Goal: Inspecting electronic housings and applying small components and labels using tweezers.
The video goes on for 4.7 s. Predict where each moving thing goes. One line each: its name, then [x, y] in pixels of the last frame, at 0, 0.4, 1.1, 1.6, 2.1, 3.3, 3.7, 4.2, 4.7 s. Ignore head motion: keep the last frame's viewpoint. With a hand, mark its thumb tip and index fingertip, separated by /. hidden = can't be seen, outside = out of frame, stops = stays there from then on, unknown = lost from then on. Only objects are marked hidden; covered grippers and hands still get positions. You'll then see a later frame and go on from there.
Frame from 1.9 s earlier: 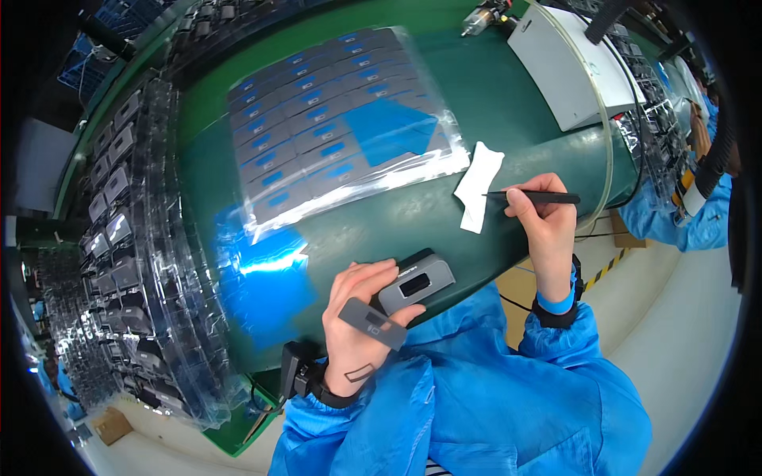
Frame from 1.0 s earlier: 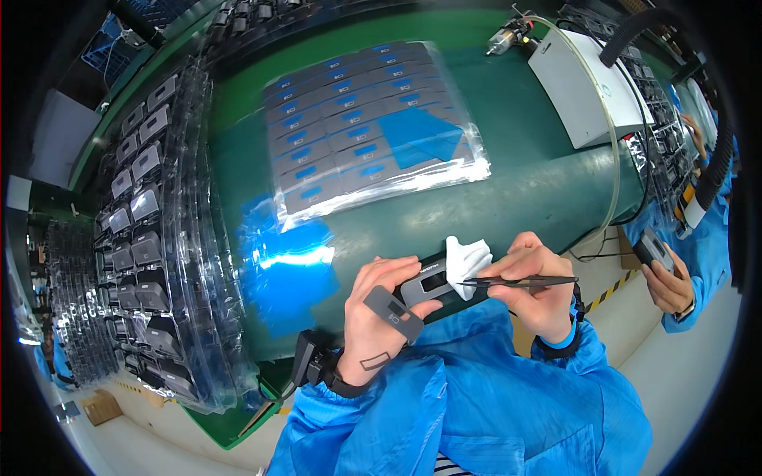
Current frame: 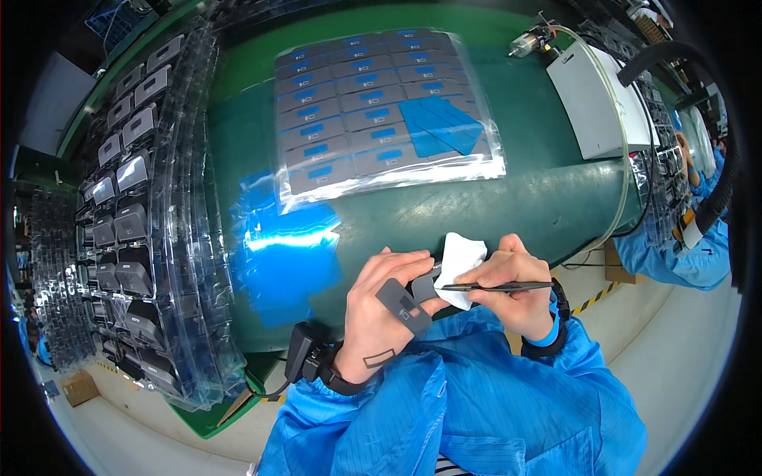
gray electronic housing: hidden hidden [424, 285] [425, 283] [435, 279] [438, 276] [427, 281] stops
black tweezers: [498, 287] [495, 282] [494, 274] [493, 265] [521, 262] [541, 275] [501, 290] [498, 283] [495, 271]
white wiping cloth: [458, 268] [458, 268] [458, 268] [456, 268] [464, 265] [479, 238] [462, 271] stops
right hand: [467, 294]/[483, 289] [467, 291]/[481, 283] [467, 285]/[477, 276] [467, 277]/[475, 266] [498, 272]/[516, 259] [511, 279]/[530, 270] [471, 298]/[489, 291] [468, 291]/[485, 283] [465, 284]/[483, 278]

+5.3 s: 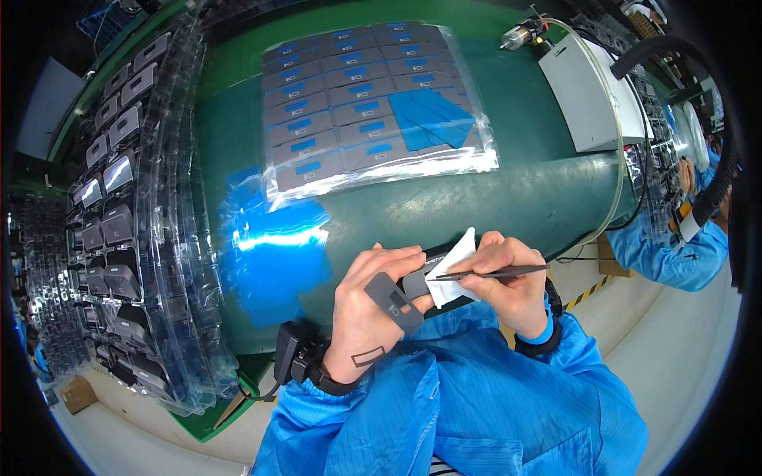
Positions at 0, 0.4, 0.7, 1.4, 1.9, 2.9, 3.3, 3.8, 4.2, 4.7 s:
black tweezers: [492, 273] [490, 269] [490, 281] [490, 267] [489, 257] [487, 253] [487, 261] [484, 262] [516, 245] [490, 270]
right hand: [461, 281]/[477, 275] [459, 279]/[477, 274] [461, 286]/[480, 283] [466, 280]/[478, 270] [465, 273]/[477, 260] [462, 263]/[475, 251] [464, 272]/[473, 261] [463, 275]/[475, 261] [498, 260]/[510, 244] [462, 284]/[476, 276]

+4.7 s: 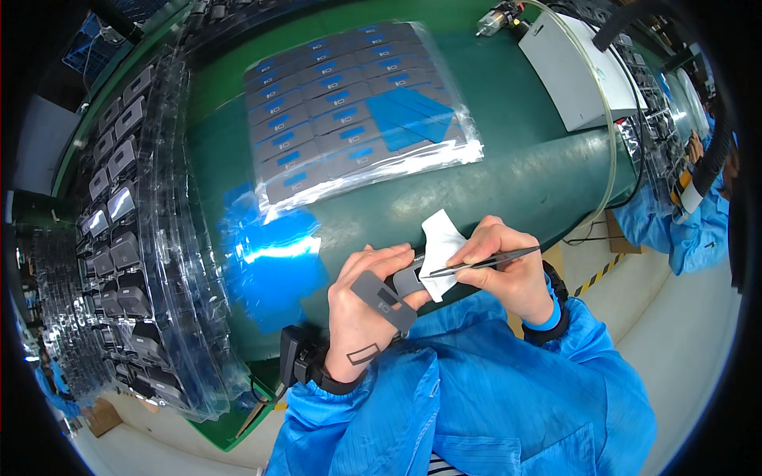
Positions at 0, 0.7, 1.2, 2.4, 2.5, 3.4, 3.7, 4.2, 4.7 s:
gray electronic housing: [410, 278] [412, 276] [416, 273] [413, 276] [414, 276] [431, 266] [431, 265] [429, 266] [407, 227]
gray faceplate label with window: [385, 301] [387, 299] [392, 298] [393, 297] [394, 297] [387, 300] [386, 300] [383, 302] [366, 276]
black tweezers: [483, 262] [480, 309] [485, 304] [484, 294] [484, 295] [559, 242] [577, 233] [554, 221] [499, 307]
white wiping cloth: [441, 251] [450, 257] [451, 259] [444, 258] [445, 259] [491, 223] [512, 210] [503, 202] [504, 199]
left hand: [430, 296]/[410, 258] [428, 292]/[412, 255] [431, 292]/[415, 254] [426, 288]/[415, 255] [426, 288]/[415, 254] [435, 296]/[412, 258] [431, 294]/[411, 257] [431, 294]/[409, 257] [419, 258]/[379, 224]
right hand: [457, 278]/[470, 269] [447, 307]/[466, 305] [453, 302]/[473, 299] [449, 295]/[472, 291] [450, 296]/[472, 292] [540, 242]/[559, 241] [557, 230]/[573, 228] [534, 227]/[540, 220] [478, 329]/[503, 293]

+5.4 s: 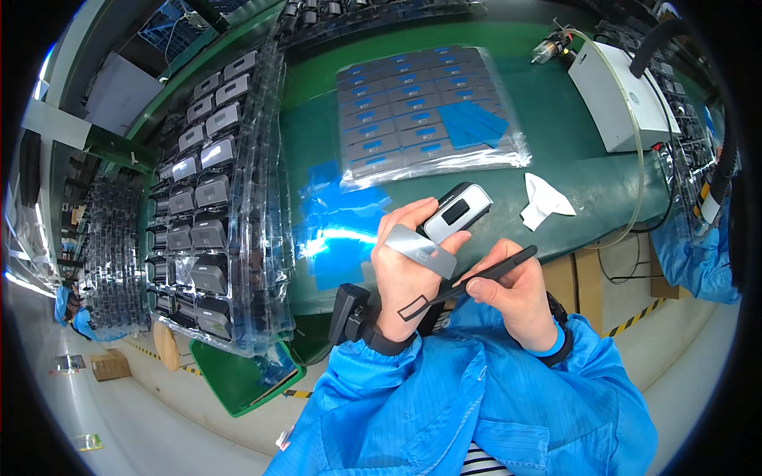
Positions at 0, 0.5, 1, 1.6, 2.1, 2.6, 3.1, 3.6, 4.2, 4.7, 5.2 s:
gray electronic housing: [456, 212] [458, 213] [454, 209] [461, 240] stops
gray faceplate label with window: [420, 251] [422, 251] [424, 247] [421, 271] [430, 279] stops
black tweezers: [479, 277] [476, 275] [496, 299] [561, 227] [534, 237] stops
thin black rectangular gasket: [413, 308] [413, 308] [420, 307] [496, 237] [470, 246] stops
left hand: [465, 240]/[433, 205] [465, 240]/[435, 206] [459, 236]/[432, 204] [461, 265]/[443, 230] [468, 272]/[447, 234] stops
right hand: [468, 287]/[480, 272] [470, 281]/[479, 271] [471, 312]/[492, 298] [557, 226]/[564, 225] [524, 236]/[535, 235] [521, 233]/[529, 235] [516, 232]/[526, 236] stops

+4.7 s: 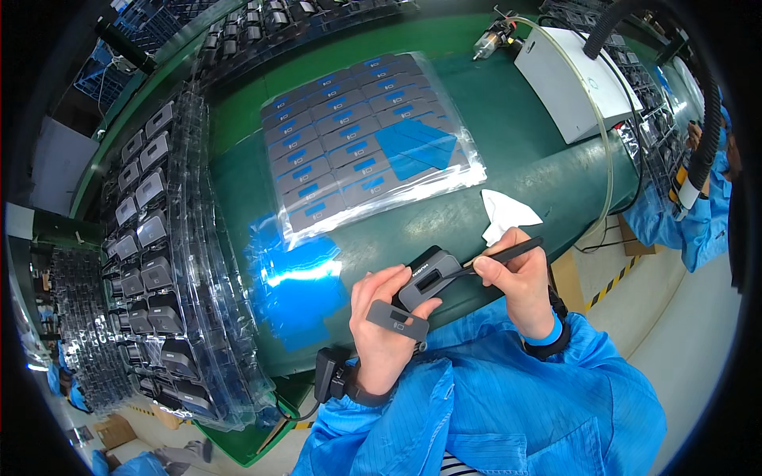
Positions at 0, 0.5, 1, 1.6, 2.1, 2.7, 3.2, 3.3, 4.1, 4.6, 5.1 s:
gray faceplate label with window: [398, 321] [396, 322] [395, 322] [395, 322] [396, 322] [398, 326] [396, 324] [395, 324] [382, 323] stops
black tweezers: [495, 258] [497, 259] [496, 259] [496, 260] [495, 263] [494, 266] [502, 270] [508, 266] [491, 283] [493, 287] [488, 298]
right hand: [478, 260]/[491, 259] [476, 261]/[492, 262] [475, 261]/[492, 262] [472, 263]/[491, 265] [473, 265]/[489, 264] [472, 270]/[487, 267] [474, 275]/[491, 268] [479, 272]/[496, 264] [468, 294]/[482, 281] [468, 300]/[487, 285] [461, 315]/[481, 297]

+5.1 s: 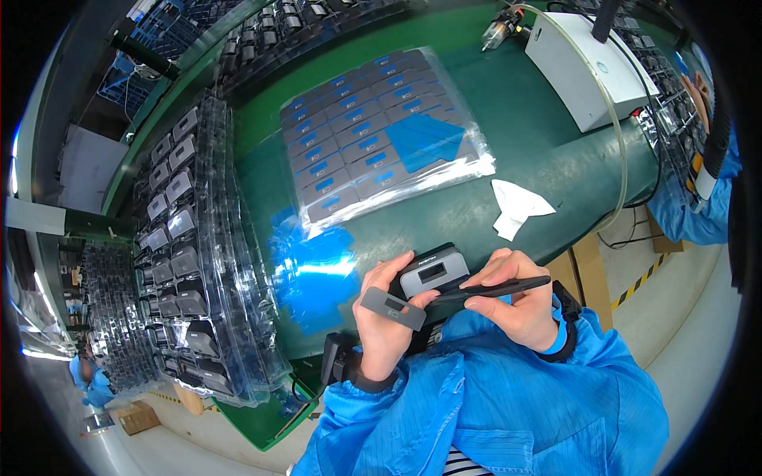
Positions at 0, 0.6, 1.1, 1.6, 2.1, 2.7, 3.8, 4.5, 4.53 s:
gray electronic housing: [433, 270] [427, 266] [418, 263] [414, 261] [434, 271] [428, 268] [430, 263] [425, 269] [425, 269]
gray faceplate label with window: [393, 308] [391, 315] [385, 309] [392, 315] [469, 253] [505, 214] [433, 274] [426, 280] [426, 280]
black tweezers: [495, 289] [557, 175] [531, 181] stops
thin black rectangular gasket: [432, 273] [425, 270] [416, 264] [415, 265] [435, 272] [428, 274] hidden hidden hidden
left hand: [438, 294]/[408, 257] [434, 293]/[400, 259] [427, 288]/[390, 257] [423, 286]/[385, 257] [432, 294]/[403, 253] [425, 295]/[403, 257] [426, 294]/[408, 253] [427, 301]/[415, 257] [426, 300]/[414, 256]
right hand: [467, 305]/[487, 287] [558, 179]/[549, 164] [491, 287]/[498, 257] [419, 335]/[417, 308] [496, 280]/[504, 249] [526, 241]/[531, 208] [470, 283]/[460, 260] [462, 290]/[452, 269] [461, 292]/[453, 270]

